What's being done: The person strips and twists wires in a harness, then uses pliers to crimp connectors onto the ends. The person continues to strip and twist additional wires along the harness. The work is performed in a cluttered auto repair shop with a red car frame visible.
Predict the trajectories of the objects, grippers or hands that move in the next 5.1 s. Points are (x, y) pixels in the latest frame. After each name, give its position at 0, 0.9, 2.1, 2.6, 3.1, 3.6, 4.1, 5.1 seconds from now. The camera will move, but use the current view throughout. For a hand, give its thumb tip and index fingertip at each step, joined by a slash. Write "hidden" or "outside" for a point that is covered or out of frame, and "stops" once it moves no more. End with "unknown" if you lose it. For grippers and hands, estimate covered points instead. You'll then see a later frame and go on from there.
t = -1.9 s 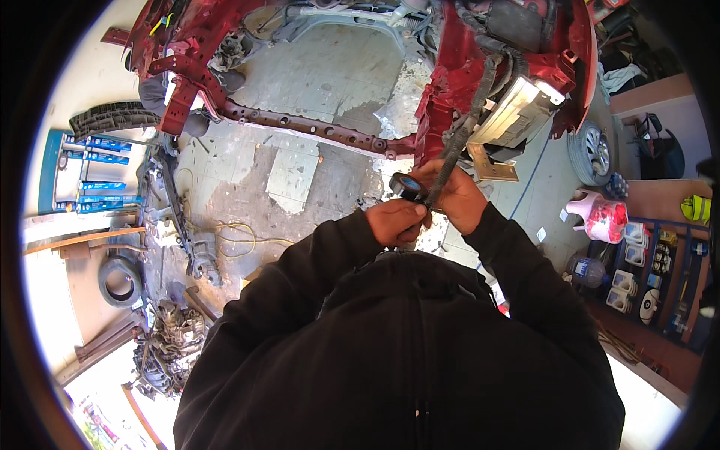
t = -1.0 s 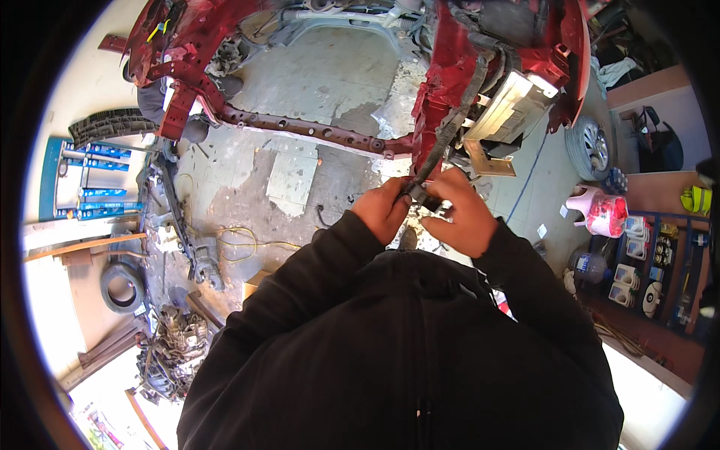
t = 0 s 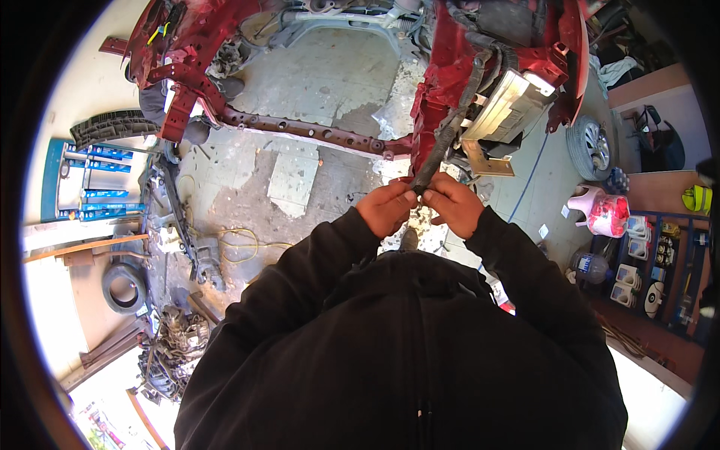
black electrical tape roll: (418, 187) (408, 157) (432, 198) (414, 162) (410, 158) (405, 154) (409, 153) (440, 180)
black wrapped wiring harness: (435, 156) (437, 152) (439, 156) (434, 155) (430, 152) (428, 148) (436, 137) (441, 139)
left hand: (413, 193)/(415, 205) (417, 191)/(423, 190) (419, 184)/(422, 202) (393, 172)/(416, 193) (377, 233)/(379, 221) (390, 215)/(385, 199) (410, 166)/(419, 184) (417, 175)/(421, 181)
right hand: (428, 195)/(420, 195) (438, 175)/(441, 159) (434, 186)/(427, 192) (430, 175)/(421, 173) (423, 170)/(415, 169) (419, 167)/(412, 165) (424, 172)/(416, 162) (445, 187)/(449, 181)

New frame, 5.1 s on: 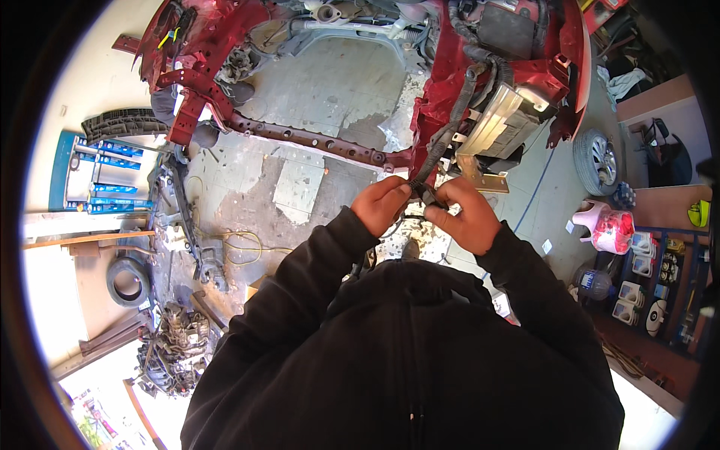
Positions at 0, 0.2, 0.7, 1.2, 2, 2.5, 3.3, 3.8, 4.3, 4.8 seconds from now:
black electrical tape roll: (430, 197) (423, 189) (410, 174) (406, 164) (442, 194) hidden hidden (411, 173) (410, 168) (411, 149)
black wrapped wiring harness: (433, 155) (435, 157) (434, 160) (440, 146) (437, 164) (436, 161) (436, 152) (432, 150) (438, 147) (445, 131)
left hand: (408, 191)/(413, 197) (415, 186)/(419, 199) (413, 184)/(422, 208) (420, 191)/(426, 201) (417, 180)/(426, 195) (421, 186)/(419, 186) (416, 176)/(426, 199) (421, 183)/(422, 193) (422, 183)/(432, 197) (421, 179)/(426, 169)
right hand: (434, 203)/(439, 197) (431, 192)/(434, 200) (429, 187)/(415, 173) (424, 183)/(428, 165) (440, 179)/(444, 195) (434, 178)/(439, 193) (437, 176)/(424, 176) (434, 181)/(426, 178) (431, 174)/(421, 163) (427, 170)/(437, 157)

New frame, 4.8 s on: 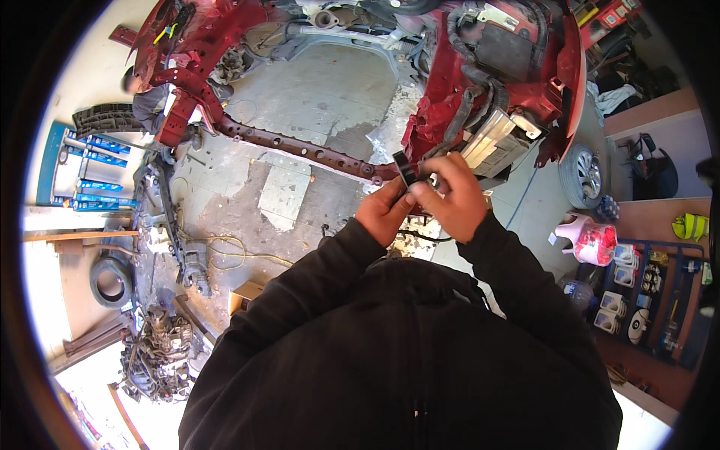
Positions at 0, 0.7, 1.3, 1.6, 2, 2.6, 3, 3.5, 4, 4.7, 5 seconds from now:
black electrical tape roll: (405, 169) (406, 175) (407, 179) (407, 169) (419, 161) (432, 204) (424, 188) (412, 167) (435, 187) (418, 173) (418, 164)
black wrapped wiring harness: (439, 152) (433, 161) (433, 162) (438, 162) (452, 138) (435, 165) (433, 159) (446, 155) (437, 158) (437, 158) (448, 158)
left hand: (412, 198)/(418, 188) (412, 186)/(409, 197) (408, 186)/(417, 208) (414, 188)/(422, 208) (416, 191)/(424, 185) (417, 189)/(413, 191) (415, 187)/(422, 204) (423, 192)/(426, 191) (415, 188)/(413, 185) (422, 181)/(427, 198) (430, 185)/(434, 203)
right hand: (420, 191)/(430, 178) (425, 191)/(428, 200) (424, 190)/(415, 185) (425, 181)/(414, 166) (432, 180)/(439, 163) (432, 191)/(426, 203) (431, 188)/(423, 188) (436, 183)/(439, 167) (438, 185)/(438, 197) (434, 183)/(424, 187) (436, 180)/(434, 177)

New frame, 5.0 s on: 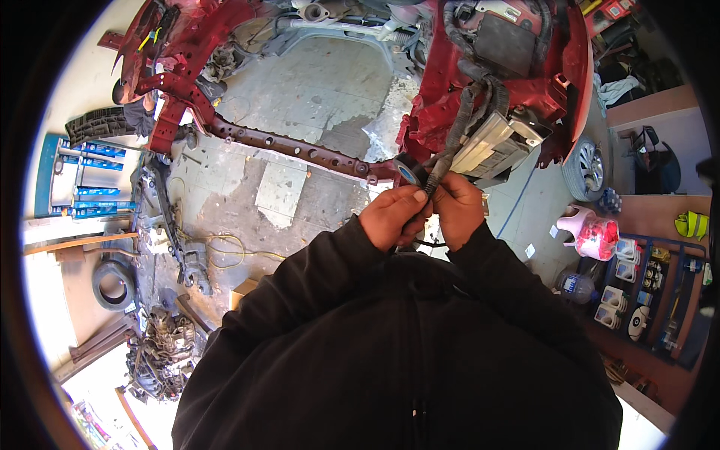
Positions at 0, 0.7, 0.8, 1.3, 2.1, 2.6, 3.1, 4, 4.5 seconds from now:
black electrical tape roll: (411, 171) (433, 198) (432, 199) (413, 182) (422, 169) (442, 198) (448, 208) (458, 226) (463, 259)
black wrapped wiring harness: (442, 165) (440, 166) (439, 166) (435, 164) (458, 144) (445, 164) (439, 162) (417, 154) (415, 151)
left hand: (422, 196)/(427, 215) (420, 200)/(415, 203) (422, 200)/(417, 206) (416, 189)/(424, 211) (431, 211)/(424, 200) (423, 206)/(417, 198) (427, 189)/(415, 189) (405, 173)/(391, 166) (401, 168)/(393, 156)
right hand: (430, 188)/(427, 185) (439, 195)/(438, 210) (441, 189)/(434, 206) (434, 187)/(417, 196) (435, 196)/(437, 176) (448, 191)/(449, 209) (440, 190)/(439, 202) (459, 237)/(458, 230) (448, 265)/(457, 264)

